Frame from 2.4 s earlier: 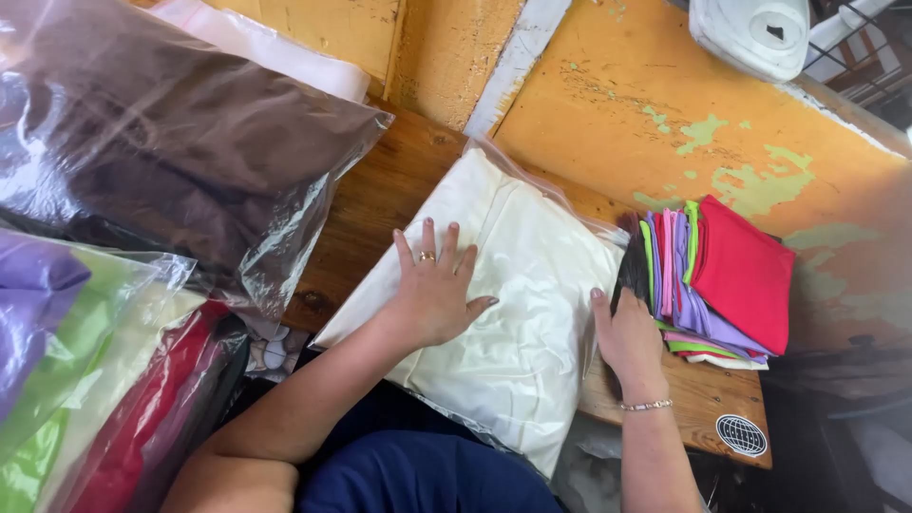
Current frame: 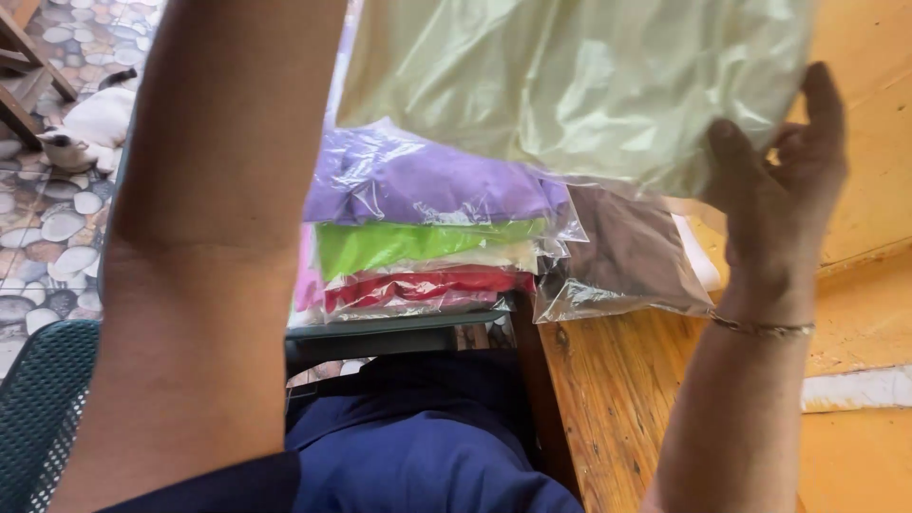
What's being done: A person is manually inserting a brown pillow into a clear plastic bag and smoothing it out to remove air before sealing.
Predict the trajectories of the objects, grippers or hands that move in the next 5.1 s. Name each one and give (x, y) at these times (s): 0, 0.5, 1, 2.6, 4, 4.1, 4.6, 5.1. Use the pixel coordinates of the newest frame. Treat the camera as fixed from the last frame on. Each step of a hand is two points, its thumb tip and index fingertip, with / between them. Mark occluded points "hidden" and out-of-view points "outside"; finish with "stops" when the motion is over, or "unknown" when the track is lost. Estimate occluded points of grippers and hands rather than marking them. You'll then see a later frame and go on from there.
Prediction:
cream pillow in clear plastic bag: (570, 64) (427, 126) (427, 131) (513, 228) stops
brown pillow in clear plastic bag: (620, 254) (620, 254) (620, 254) (611, 278) (708, 457) (705, 455) (707, 472) (697, 453)
dark feather duster: outside outside outside outside outside outside (723, 428) outside
right hand: (712, 126)/(788, 62) (555, 164)/(580, 136) (571, 189)/(578, 166) (620, 284)/(622, 273) outside outside (669, 464)/(689, 437) outside

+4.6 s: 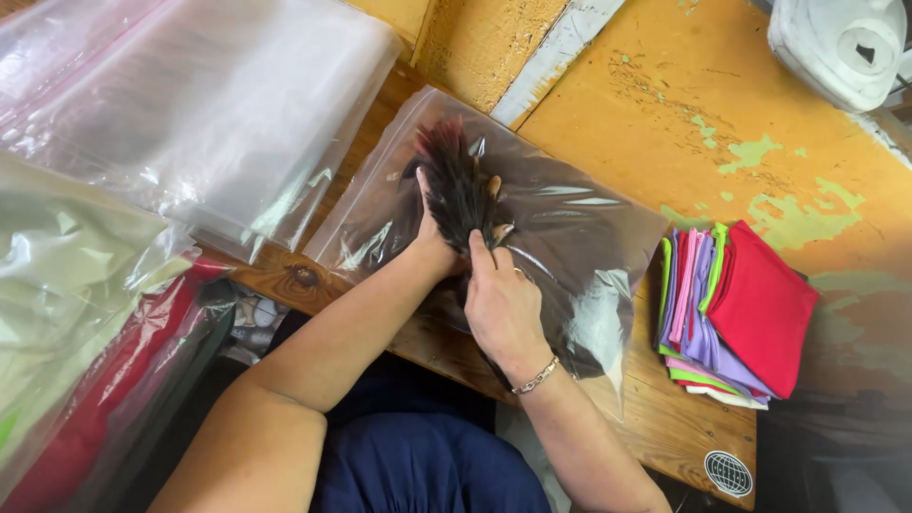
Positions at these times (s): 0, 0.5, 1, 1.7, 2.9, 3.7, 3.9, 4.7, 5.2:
brown pillow in clear plastic bag: (506, 242) (491, 238) (498, 243) (483, 269) (539, 285) (486, 248) (491, 245) (490, 230) (463, 254)
dark feather duster: (477, 249) (632, 294) (653, 282) stops
left hand: (496, 238)/(491, 195) (520, 242)/(508, 189) (499, 314)/(524, 271) (471, 274)/(468, 198) (448, 275)/(433, 219) (459, 221)/(471, 149) (497, 244)/(485, 183) (459, 214)/(482, 154) (543, 211)/(526, 171)
right hand: (478, 276)/(474, 236) (631, 310)/(638, 293) (640, 265)/(651, 251) (564, 303)/(571, 300) (647, 248)/(657, 252) (603, 280)/(605, 301) (656, 250)/(632, 274) (617, 282)/(613, 290) (596, 280)/(596, 277)

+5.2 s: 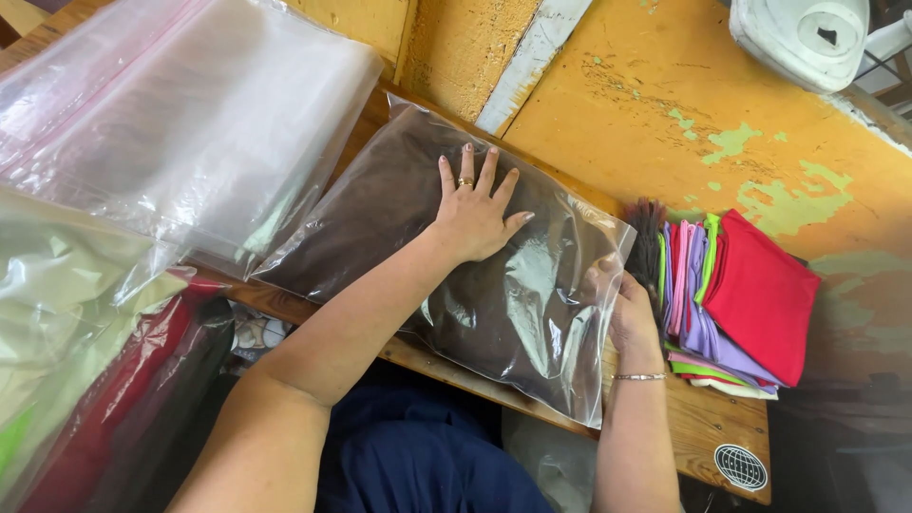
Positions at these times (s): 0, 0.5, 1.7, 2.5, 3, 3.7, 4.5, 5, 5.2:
left hand: (531, 211)/(512, 174) (532, 222)/(522, 178) (491, 187)/(468, 164) (492, 197)/(470, 163) (501, 199)/(492, 159) (517, 209)/(488, 154) (513, 205)/(487, 151) (511, 215)/(484, 160) (512, 219)/(484, 163)
right hand: (591, 277)/(592, 274) (573, 274)/(586, 241) (575, 301)/(586, 275) (549, 262)/(570, 239) (562, 254)/(581, 230) (670, 271)/(690, 243) (497, 254)/(530, 221) (495, 263)/(528, 231) (496, 264)/(528, 232)

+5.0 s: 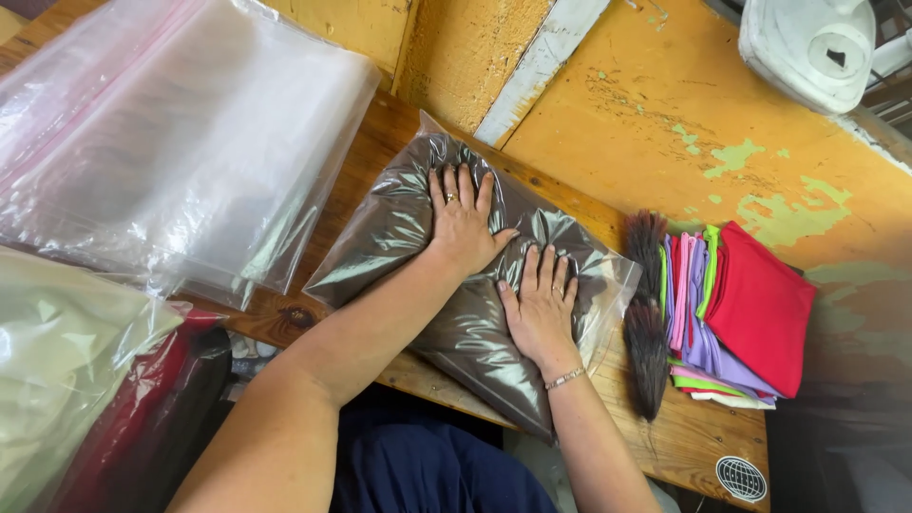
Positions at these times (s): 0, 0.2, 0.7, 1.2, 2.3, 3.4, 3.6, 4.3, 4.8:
left hand: (515, 234)/(487, 177) (517, 238)/(487, 180) (508, 236)/(490, 180) (498, 200)/(476, 176) (523, 222)/(515, 194) (523, 224)/(522, 194) (521, 220)/(522, 194) (521, 222)/(521, 191) (535, 247)/(526, 199)
right hand: (500, 284)/(532, 249) (501, 286)/(533, 250) (481, 226)/(530, 201) (495, 246)/(527, 222) (495, 246)/(524, 213) (500, 248)/(526, 213) (504, 260)/(535, 220) (453, 315)/(488, 264) (528, 281)/(568, 247)

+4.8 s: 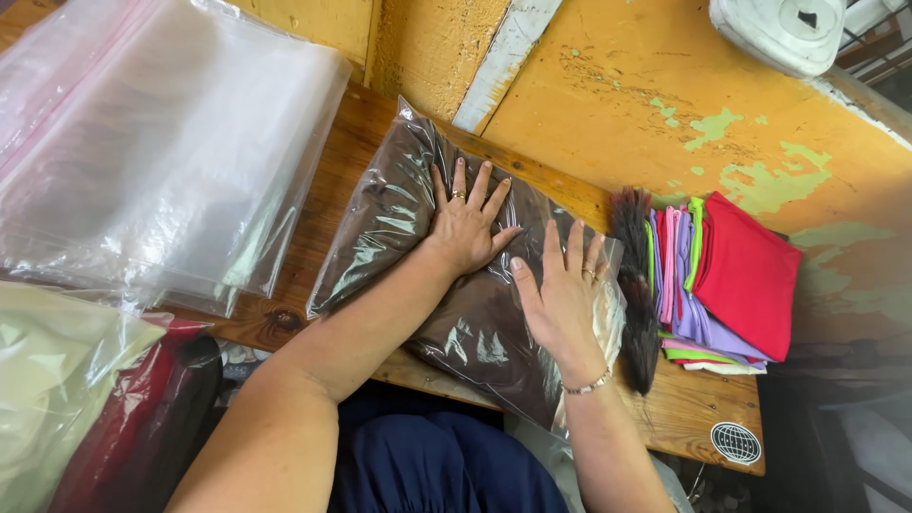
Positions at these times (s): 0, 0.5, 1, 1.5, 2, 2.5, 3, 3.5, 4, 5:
brown pillow in clear plastic bag: (459, 264) (456, 265) (456, 265) (454, 275) (450, 276) (450, 278) (448, 278) (446, 275) (440, 254) (432, 264)
left hand: (520, 230)/(508, 183) (516, 233)/(502, 193) (512, 224)/(498, 180) (520, 235)/(500, 186) (521, 241)/(500, 185) (520, 240)/(498, 184) (520, 241)/(500, 185) (521, 239)/(500, 183) (507, 214)/(480, 154) (498, 231)/(483, 193)
right hand: (513, 264)/(551, 228) (511, 255)/(543, 234) (509, 257)/(540, 232) (603, 257)/(598, 286) (600, 261)/(601, 277) (607, 272)/(609, 280) (615, 276)/(603, 291) (609, 252)/(604, 252) (567, 230)/(580, 224) (562, 230)/(569, 213)

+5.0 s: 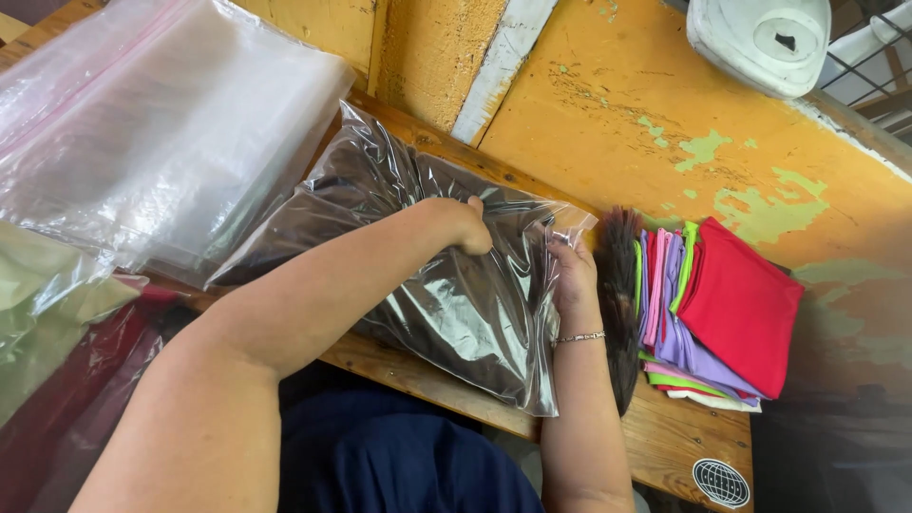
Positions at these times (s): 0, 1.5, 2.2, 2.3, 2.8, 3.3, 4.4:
left hand: (480, 241)/(471, 205) (557, 219)/(555, 195) (551, 245)/(553, 222) (544, 242)/(550, 223) (544, 255)/(542, 224) stops
right hand: (544, 245)/(551, 228) (584, 220)/(566, 205) (543, 248)/(531, 255) (550, 248)/(536, 252) (549, 339)/(548, 332) (521, 369)/(529, 369) (569, 396)/(569, 397)

